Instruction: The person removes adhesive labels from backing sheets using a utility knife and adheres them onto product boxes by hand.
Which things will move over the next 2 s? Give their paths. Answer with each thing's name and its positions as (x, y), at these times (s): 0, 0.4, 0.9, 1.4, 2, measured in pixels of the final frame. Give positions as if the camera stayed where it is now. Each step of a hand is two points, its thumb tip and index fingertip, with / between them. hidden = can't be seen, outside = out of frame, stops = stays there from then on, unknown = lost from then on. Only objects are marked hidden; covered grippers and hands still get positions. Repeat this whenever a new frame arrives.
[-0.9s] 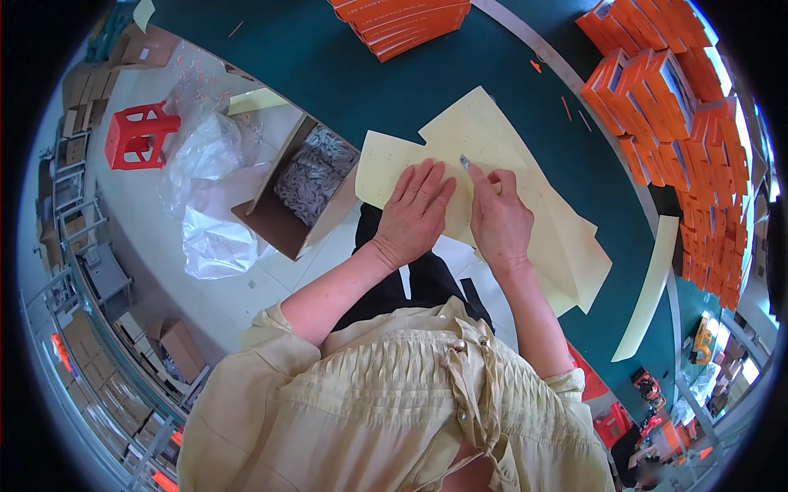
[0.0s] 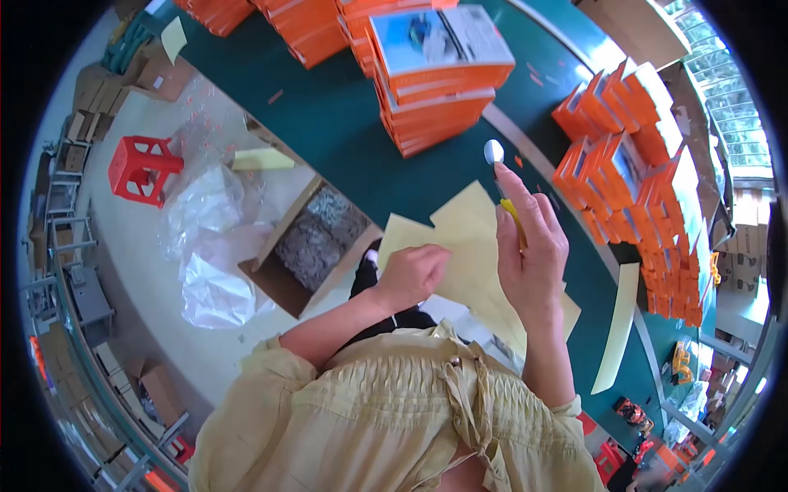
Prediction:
yellow utility knife: (508, 207) (417, 75) (376, 77) (381, 87) (390, 50)
small round clear adhesive label: (494, 151) (400, 16) hidden hidden hidden
left hand: (436, 264)/(443, 252) (368, 34)/(362, 24) (364, 44)/(381, 28) stops
right hand: (502, 212)/(499, 168) (424, 90)/(410, 40) (380, 94)/(380, 48) (385, 106)/(386, 53) (382, 52)/(408, 53)

